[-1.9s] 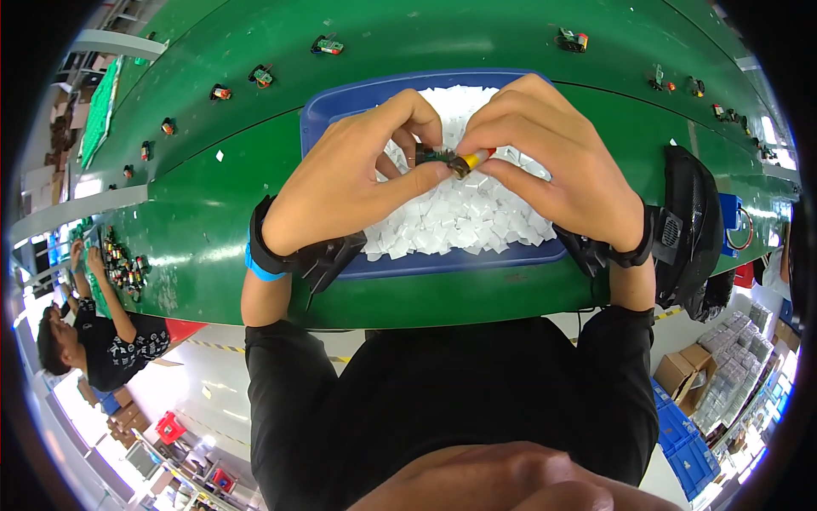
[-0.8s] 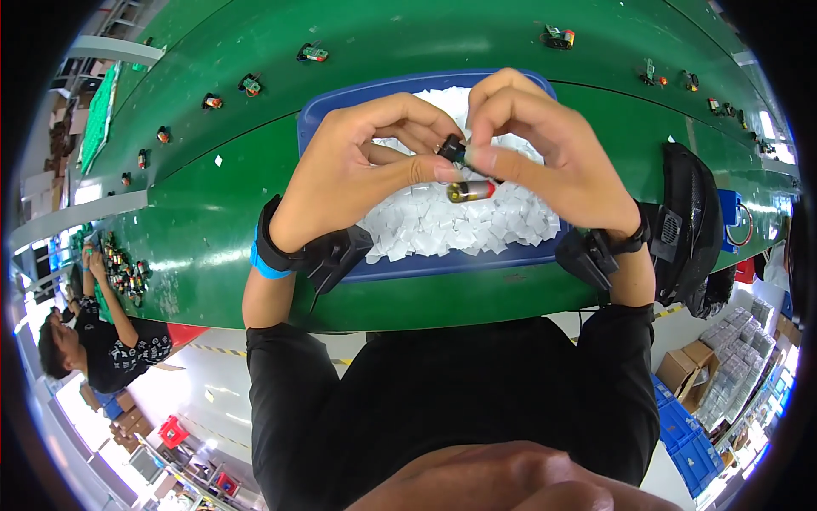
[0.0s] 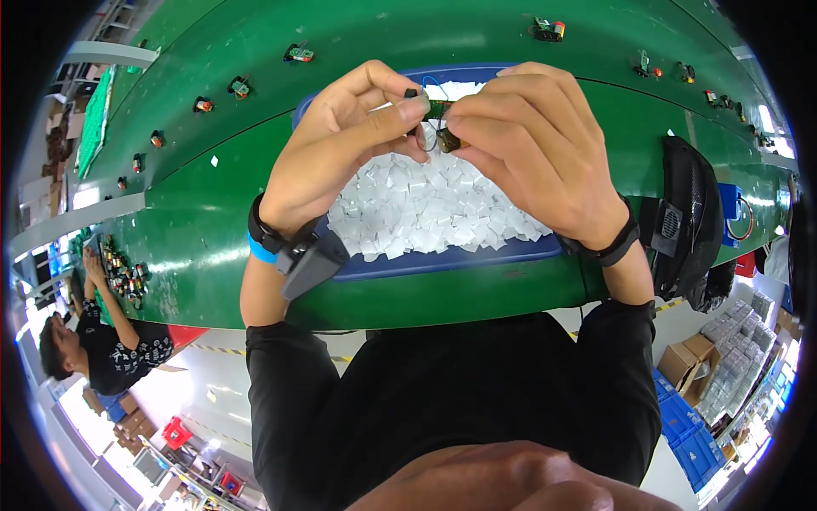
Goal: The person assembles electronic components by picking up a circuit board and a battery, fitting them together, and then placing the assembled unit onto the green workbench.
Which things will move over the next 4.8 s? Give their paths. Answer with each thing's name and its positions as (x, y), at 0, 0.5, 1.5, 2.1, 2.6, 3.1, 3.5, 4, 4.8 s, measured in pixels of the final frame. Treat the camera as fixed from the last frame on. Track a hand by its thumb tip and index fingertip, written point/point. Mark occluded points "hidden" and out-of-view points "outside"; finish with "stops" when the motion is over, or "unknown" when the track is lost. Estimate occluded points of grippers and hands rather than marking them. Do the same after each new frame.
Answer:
battery and circuit board assembly: (437, 123) (440, 117) (491, 129) (483, 98) (497, 105) (501, 122) (498, 106) (509, 117) (386, 52)
left hand: (413, 105)/(416, 101) (419, 140)/(440, 116) (479, 154)/(478, 116) (474, 127)/(475, 87) (480, 134)/(478, 81) (482, 137)/(494, 95) (489, 128)/(488, 90) (488, 130)/(488, 96) (385, 49)/(375, 43)
right hand: (465, 145)/(469, 127) (470, 157)/(470, 151) (522, 138)/(527, 109) (528, 130)/(541, 92) (508, 138)/(509, 104) (512, 140)/(502, 129) (514, 124)/(492, 110) (529, 119)/(494, 111) (551, 40)/(549, 29)

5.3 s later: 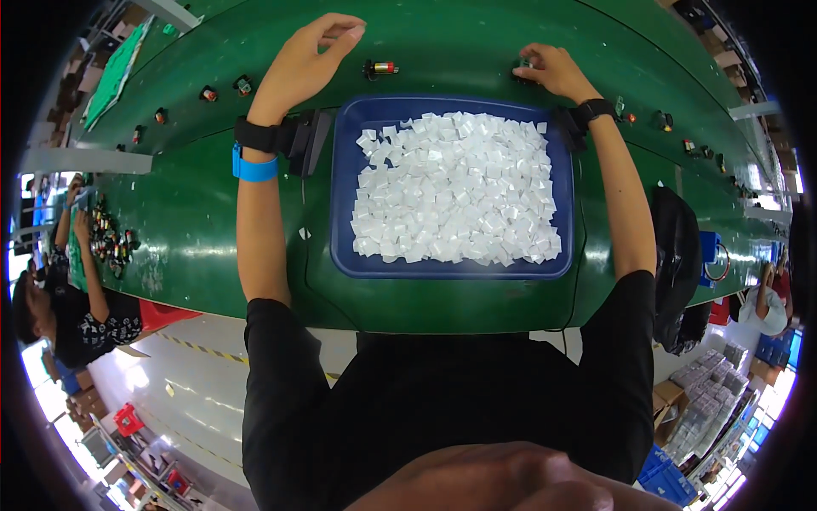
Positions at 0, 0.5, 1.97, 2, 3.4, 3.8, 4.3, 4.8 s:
battery and circuit board assembly: (523, 68) (493, 94) (526, 103) (523, 100) (520, 123) (530, 125) (530, 107) (531, 117)
left hand: (356, 28)/(355, 20) (479, 94)/(482, 142) (499, 132)/(488, 112) (498, 131)/(486, 111) (493, 152)/(498, 124) (507, 156)/(507, 121) (504, 131)/(504, 86) (501, 140)/(503, 102)
right hand: (515, 66)/(522, 55) (526, 108)/(522, 93) (532, 133)/(536, 119) (532, 133)/(535, 119) (528, 141)/(531, 128) (524, 141)/(534, 130) (526, 144)/(532, 121) (530, 138)/(524, 117)

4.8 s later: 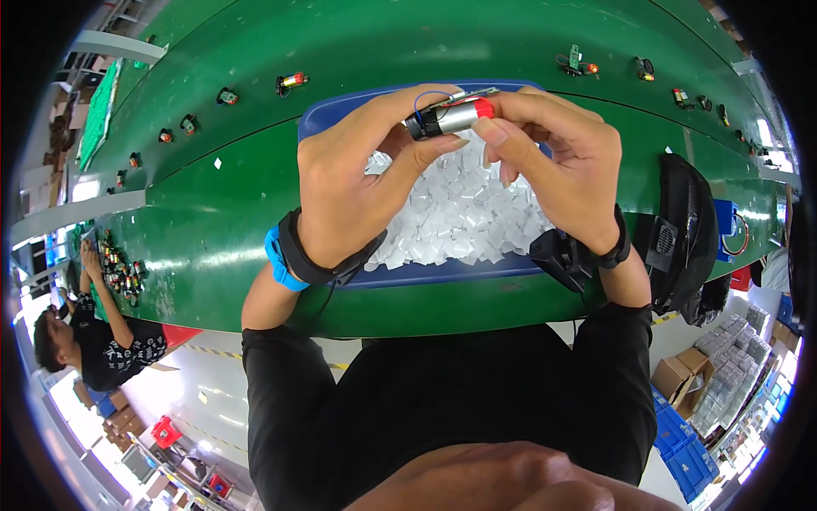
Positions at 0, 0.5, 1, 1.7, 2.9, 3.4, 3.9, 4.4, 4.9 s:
battery and circuit board assembly: (451, 116) (433, 86) (338, 62) (298, 80) stops
battery and circuit board assembly: (577, 63) (577, 63) (563, 57) (451, 84) (427, 87) (421, 79) (446, 89) (431, 84) (436, 85)
small white backing paper: hidden hidden hidden hidden (460, 105) (459, 95) (466, 115) (477, 53) (477, 53)
left hand: (449, 138)/(441, 94) (436, 108)/(439, 100) (347, 54)/(342, 70) (445, 102)/(457, 116) (421, 92)/(429, 115) (418, 88)/(427, 100) (433, 97)/(439, 109) (421, 90)/(429, 108) (412, 79)/(429, 103)
right hand: (479, 131)/(470, 106) (473, 113)/(478, 98) (559, 50)/(561, 33) (491, 120)/(479, 103) (459, 148)/(453, 126) (473, 138)/(471, 104) (482, 117)/(493, 101) (491, 130)/(484, 109) (470, 144)/(446, 132)

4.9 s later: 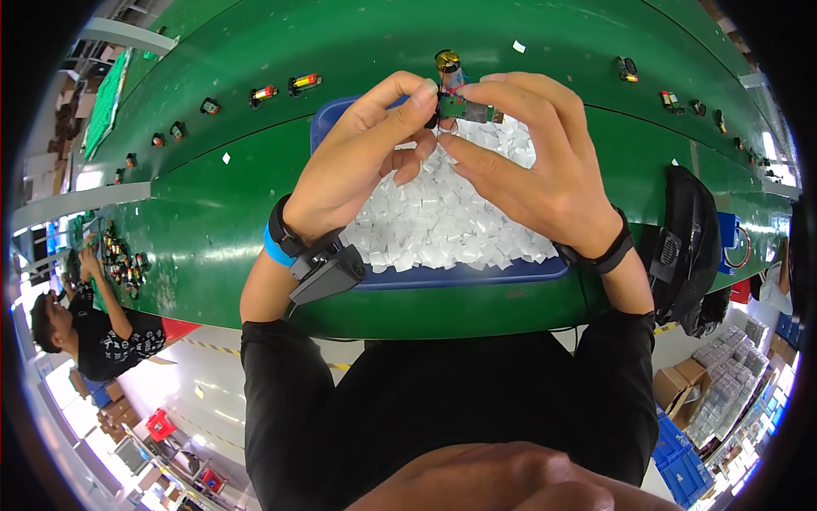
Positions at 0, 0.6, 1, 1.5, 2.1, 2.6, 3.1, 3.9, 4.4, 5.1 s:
battery and circuit board assembly: (454, 95) (480, 119) (489, 136) (466, 152) (462, 151) (478, 148) (482, 173) (483, 138) (479, 141) (468, 137)
left hand: (427, 84)/(443, 110) (454, 114)/(467, 120) (473, 172)/(480, 131) (457, 153)/(456, 137) (459, 143)/(456, 112) (461, 178)/(457, 130) (466, 213)/(462, 140) (463, 174)/(463, 136) (464, 171)/(460, 142) (436, 149)/(471, 129)
right hand: (482, 152)/(459, 140) (515, 116)/(498, 56) (511, 129)/(486, 89) (504, 149)/(492, 118) (487, 161)/(481, 128) (506, 157)/(501, 134) (506, 202)/(516, 175) (517, 140)/(509, 103) (516, 127)/(503, 97) (508, 167)/(501, 147)

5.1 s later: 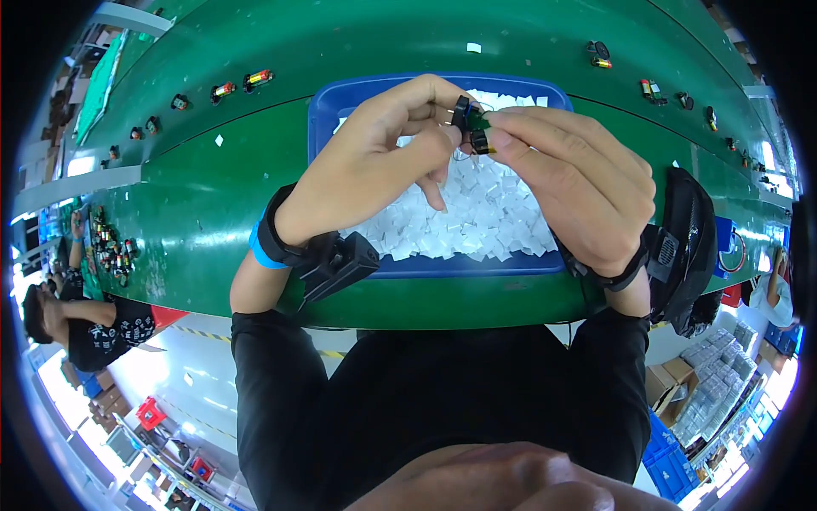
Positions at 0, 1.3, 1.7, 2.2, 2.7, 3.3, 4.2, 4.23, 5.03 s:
battery and circuit board assembly: (475, 126) (496, 113) (504, 125) (490, 124) (493, 125) (479, 102) (487, 126) (486, 125) (488, 156)
left hand: (440, 138)/(477, 118) (482, 143)/(485, 95) (493, 164)/(490, 108) (480, 151)/(476, 100) (483, 152)/(475, 114) (471, 126)/(459, 78) (480, 144)/(482, 105) (481, 143)/(481, 103) (492, 161)/(488, 151)
right hand: (516, 160)/(510, 139) (525, 129)/(534, 105) (514, 137)/(548, 109) (525, 130)/(530, 120) (520, 132)/(524, 112) (503, 150)/(520, 115) (519, 125)/(481, 123) (518, 124)/(480, 125) (508, 191)/(519, 138)

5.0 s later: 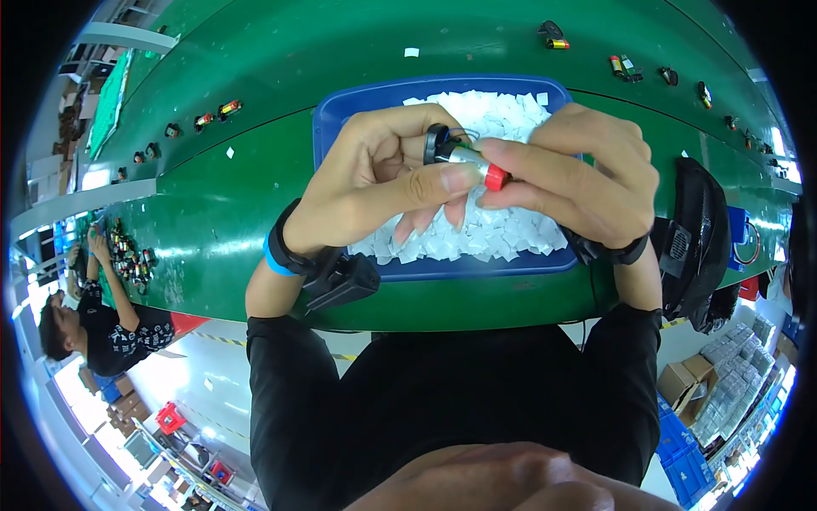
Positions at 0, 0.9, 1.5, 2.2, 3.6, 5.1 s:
battery and circuit board assembly: (466, 160) (474, 198) (489, 191) (486, 163) (488, 110) hidden
left hand: (466, 165)/(469, 154) (469, 234)/(470, 189) (487, 211)/(495, 183) (484, 171)/(489, 168) (480, 103)/(491, 135) (496, 30)/(509, 10)
right hand: (494, 194)/(493, 138) (483, 250)/(517, 202) (485, 246)/(529, 201) (490, 222)/(516, 175) (501, 130)/(506, 92) (497, 156)/(500, 150)

